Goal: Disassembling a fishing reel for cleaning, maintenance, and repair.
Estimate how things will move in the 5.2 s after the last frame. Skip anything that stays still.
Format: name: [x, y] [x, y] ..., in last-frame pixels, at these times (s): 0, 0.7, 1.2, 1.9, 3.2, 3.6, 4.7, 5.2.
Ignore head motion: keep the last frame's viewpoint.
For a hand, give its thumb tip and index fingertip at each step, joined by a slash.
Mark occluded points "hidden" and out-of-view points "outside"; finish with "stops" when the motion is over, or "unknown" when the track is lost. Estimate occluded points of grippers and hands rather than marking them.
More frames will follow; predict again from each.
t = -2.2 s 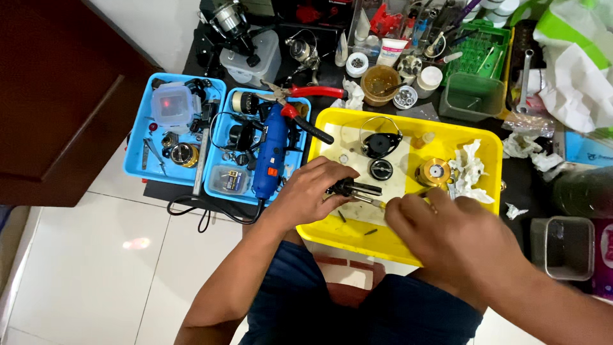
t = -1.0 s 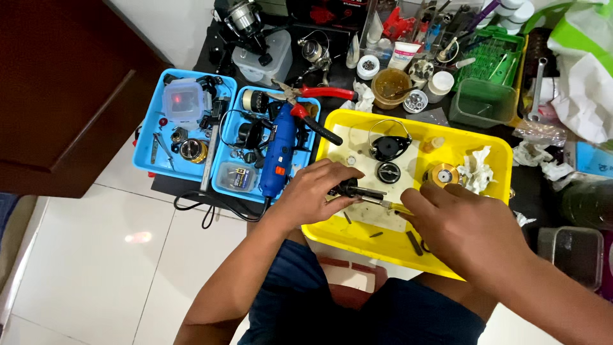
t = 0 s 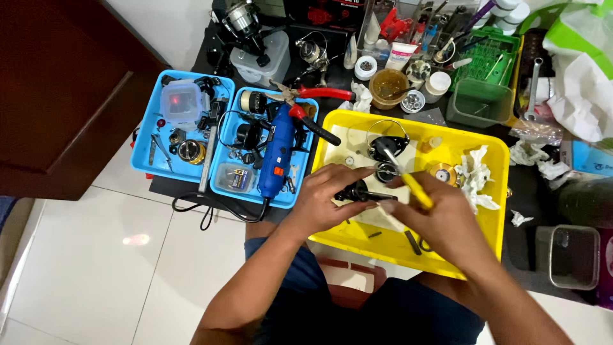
black fishing reel body: [355, 193] [349, 187] [306, 184] [297, 193] [300, 181] [309, 176] [306, 176] [311, 179]
yellow-handled screwdriver: [408, 180] [405, 168] [366, 166] [337, 162] [423, 207] [444, 212] stops
round black cap: [341, 196] [340, 188] [365, 178] [342, 171] [350, 143] stops
silver roller bearing: hidden hidden hidden [289, 185] [294, 174] [304, 170] [300, 171] [305, 173]
left hand: [373, 202]/[371, 167] [367, 197]/[351, 152] [295, 172]/[303, 150] [282, 184]/[298, 167] [282, 168]/[307, 160] [287, 158]/[314, 155] [281, 159]/[310, 154] [281, 161]/[312, 155]
right hand: [388, 206]/[394, 187] [390, 200]/[395, 183] [362, 190]/[374, 168] [340, 181]/[348, 163] [432, 218]/[442, 213] [377, 198]/[382, 185] [354, 129]/[355, 126] unknown

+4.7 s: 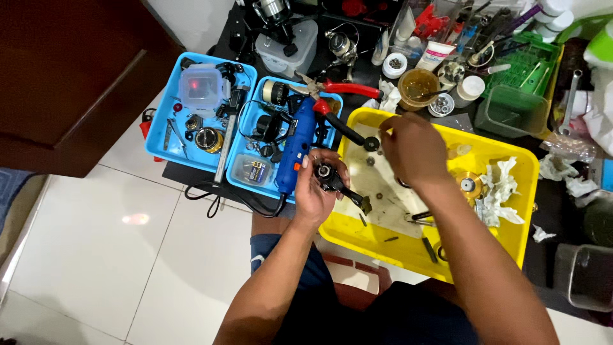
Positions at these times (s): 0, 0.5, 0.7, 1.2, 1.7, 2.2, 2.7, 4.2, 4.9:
black fishing reel body: [329, 177] [334, 181] [332, 181] [348, 180] [396, 187] [398, 195] [393, 185] [392, 182] [388, 180]
silver roller bearing: [324, 172] [328, 174] [329, 176] [343, 175] [397, 189] [396, 200] [393, 185] [400, 186] [398, 188]
left hand: [304, 157]/[335, 155] [305, 160]/[337, 155] [303, 161]/[338, 155] [334, 179]/[348, 155] [406, 202]/[406, 177] [407, 210]/[416, 184] [397, 192]/[413, 172] [392, 190]/[409, 171] [401, 186]/[404, 172]

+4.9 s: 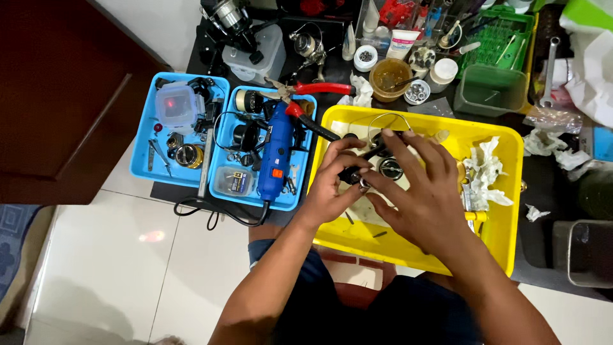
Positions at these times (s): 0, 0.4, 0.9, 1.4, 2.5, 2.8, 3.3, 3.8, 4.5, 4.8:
black fishing reel body: [353, 175] [356, 179] [353, 177] [337, 177] [321, 190] [330, 193] [337, 193] stops
silver roller bearing: [363, 182] [369, 192] [388, 200] [383, 172] hidden hidden hidden hidden hidden hidden
left hand: [367, 180]/[370, 165] [368, 187]/[372, 171] [363, 188]/[367, 170] [318, 178]/[350, 168] [297, 202]/[326, 172] [312, 209]/[337, 176] [329, 211]/[353, 180] [333, 209]/[357, 180] [328, 202]/[360, 180] [330, 201]/[360, 180]
right hand: [372, 185]/[367, 172] [370, 187]/[373, 181] [388, 202]/[392, 185] [382, 175]/[389, 163] [361, 177]/[370, 173] [366, 200]/[369, 186] [350, 204]/[347, 199] [353, 202]/[345, 199] [358, 205]/[346, 194] [360, 204]/[346, 194]

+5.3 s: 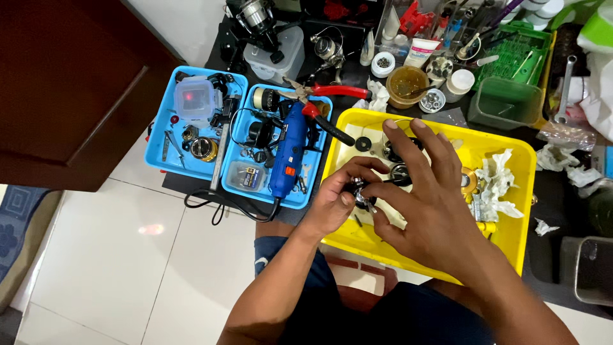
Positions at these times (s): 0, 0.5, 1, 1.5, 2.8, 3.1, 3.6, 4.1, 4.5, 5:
black fishing reel body: [360, 192] [365, 188] [364, 188] [367, 187] [363, 183] [363, 184] [363, 185] [363, 183] [346, 184] [362, 204]
small thin metal washer: hidden hidden hidden hidden hidden hidden [376, 195] [385, 193] [406, 187] [399, 190]
left hand: [346, 198]/[377, 183] [353, 191]/[377, 180] [355, 189]/[376, 176] [362, 187]/[377, 174] [364, 185]/[376, 173] [364, 183]/[376, 174] [369, 188]/[377, 174] [366, 183]/[372, 169] [346, 160]/[351, 166] [391, 193]/[388, 186]
right hand: [376, 205]/[366, 194] [370, 193]/[374, 168] [366, 190]/[373, 168] [374, 190]/[381, 171] [376, 194]/[379, 186] [382, 190]/[382, 190] [378, 195]/[382, 187] [384, 195]/[388, 187] [404, 190]/[413, 182] [394, 194]/[392, 184]

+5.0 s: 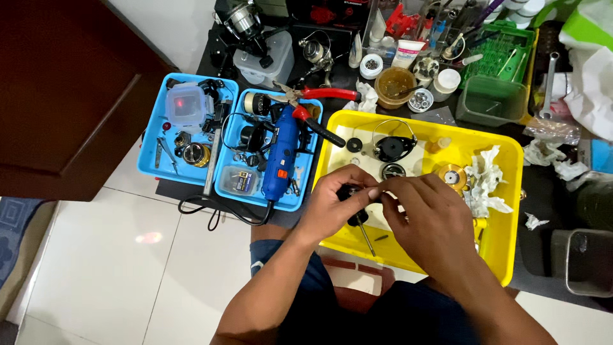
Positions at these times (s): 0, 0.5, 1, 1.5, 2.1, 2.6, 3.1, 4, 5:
small thin metal washer: [387, 189] [380, 192] [379, 193] [379, 196] [379, 198] [379, 197] [379, 192] [382, 188] [377, 200]
left hand: [380, 192]/[377, 185] [375, 190]/[373, 191] [374, 186]/[372, 193] [375, 189]/[372, 196] [373, 192]/[373, 196] [373, 193]/[373, 195] [374, 191]/[372, 188] [375, 188]/[376, 187] [374, 197]/[373, 202]
right hand: [383, 193]/[380, 183] [389, 191]/[389, 187] [389, 190]/[386, 188] [384, 197]/[383, 192] [389, 198]/[384, 194] [387, 194]/[383, 187] [387, 190]/[384, 186] [391, 188]/[386, 183] [384, 198]/[381, 196]

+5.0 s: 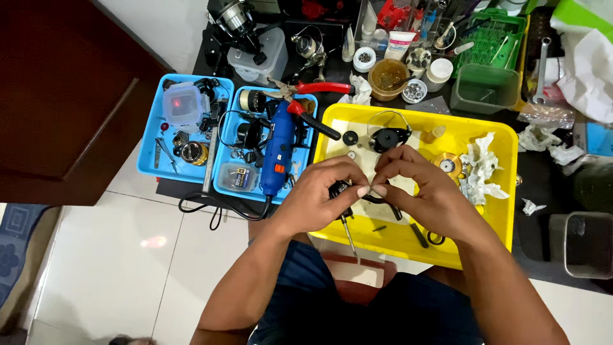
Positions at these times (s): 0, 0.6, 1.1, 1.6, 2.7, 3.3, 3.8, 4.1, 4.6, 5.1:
black fishing reel body: [341, 199] [343, 201] [342, 204] [344, 204] [345, 204] [350, 205] [352, 206] [353, 208] [357, 207] [361, 209]

